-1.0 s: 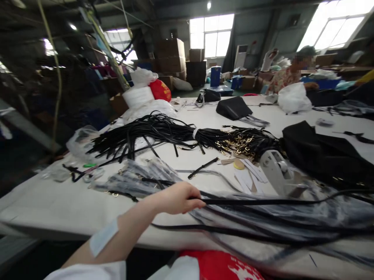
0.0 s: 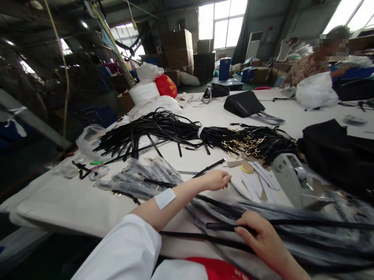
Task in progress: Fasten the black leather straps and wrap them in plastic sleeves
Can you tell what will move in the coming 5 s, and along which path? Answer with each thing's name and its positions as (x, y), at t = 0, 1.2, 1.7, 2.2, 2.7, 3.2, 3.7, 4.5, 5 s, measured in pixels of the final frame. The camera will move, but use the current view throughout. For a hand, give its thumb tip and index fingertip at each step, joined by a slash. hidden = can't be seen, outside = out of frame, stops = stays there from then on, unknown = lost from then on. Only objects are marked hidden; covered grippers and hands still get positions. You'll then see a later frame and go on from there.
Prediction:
long black leather strap: (283, 223) (295, 238) (318, 247) (336, 246) (361, 240) (343, 234) (342, 236) (345, 242) (358, 253)
short black buckle strap: (209, 168) (238, 197) (245, 205) (253, 214) (261, 222) (260, 221) (263, 225) (271, 238) (265, 233)
left hand: (231, 177)/(230, 185) (240, 198)/(244, 193) unknown
right hand: (233, 228)/(232, 230) (262, 209)/(254, 219) (270, 214)/(255, 218) (264, 238)/(265, 199) (315, 227)/(294, 213) (293, 221)/(281, 214) (292, 224)/(280, 216) (295, 233)/(283, 220) (292, 225)/(283, 232)

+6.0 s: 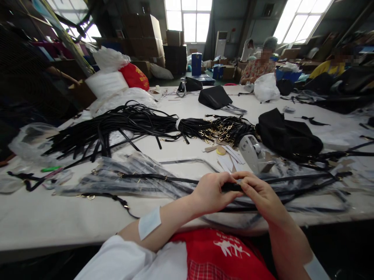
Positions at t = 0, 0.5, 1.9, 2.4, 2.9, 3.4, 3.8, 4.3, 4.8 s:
long black leather strap: (275, 180) (277, 181) (277, 181) (278, 180) (266, 182) (265, 180) (264, 182) (241, 191) (228, 190)
short black buckle strap: (231, 187) (231, 185) (233, 189) (230, 187) (239, 183) (234, 182) (233, 185) hidden hidden
left hand: (242, 195)/(236, 187) (242, 192)/(237, 185) (245, 196)/(239, 189) (242, 195)/(237, 188) (237, 176)/(227, 192) (242, 189)/(226, 192) (242, 194)/(225, 196) (238, 201)/(230, 210) (195, 190)/(175, 201)
right hand: (242, 184)/(240, 192) (244, 181)/(241, 187) (245, 184)/(242, 190) (241, 185)/(239, 189) (242, 189)/(240, 184) (239, 189)/(234, 185) (239, 190)/(233, 187) (231, 199)/(229, 197) (241, 196)/(241, 191)

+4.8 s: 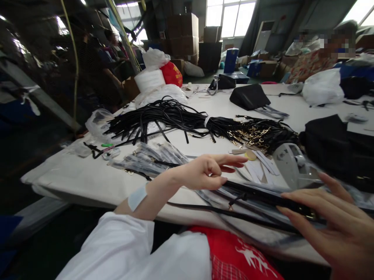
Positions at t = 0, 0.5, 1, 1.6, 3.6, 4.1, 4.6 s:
long black leather strap: (269, 198) (247, 187) (216, 182) (226, 191) (246, 166) (310, 166) hidden
black strap with gold clasps: (228, 213) (228, 213) (228, 213) (228, 213) (257, 170) (369, 174) hidden
black strap with gold clasps: (228, 189) (228, 189) (228, 189) (228, 189) (286, 169) (289, 162) hidden
left hand: (232, 187)/(211, 193) (240, 196)/(242, 199) (151, 164)/(146, 159) (175, 198)/(184, 176) (149, 125)/(146, 132) unknown
right hand: (282, 208)/(283, 202) (261, 194)/(261, 182) (266, 202)/(261, 196) (267, 201)/(261, 193) unknown

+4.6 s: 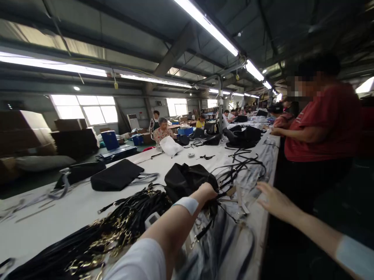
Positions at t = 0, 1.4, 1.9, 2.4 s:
right hand: (260, 198)/(256, 187) outside outside outside

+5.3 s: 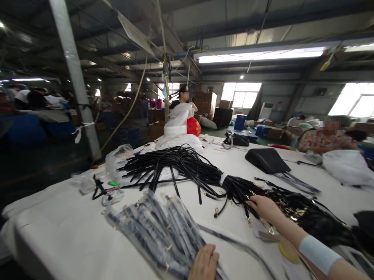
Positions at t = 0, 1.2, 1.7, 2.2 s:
long black leather strap: (243, 201) hidden outside outside

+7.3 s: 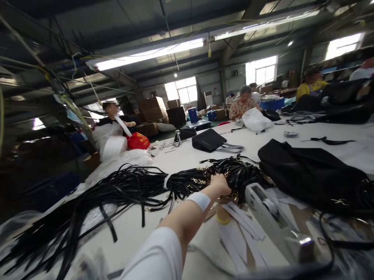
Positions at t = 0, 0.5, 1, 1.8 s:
bunch of short black straps with gold clasps: (231, 177) (227, 182) (196, 200) (173, 226)
left hand: (233, 194)/(222, 176) (216, 193)/(216, 185) (157, 222)/(163, 211) (183, 235)/(181, 225)

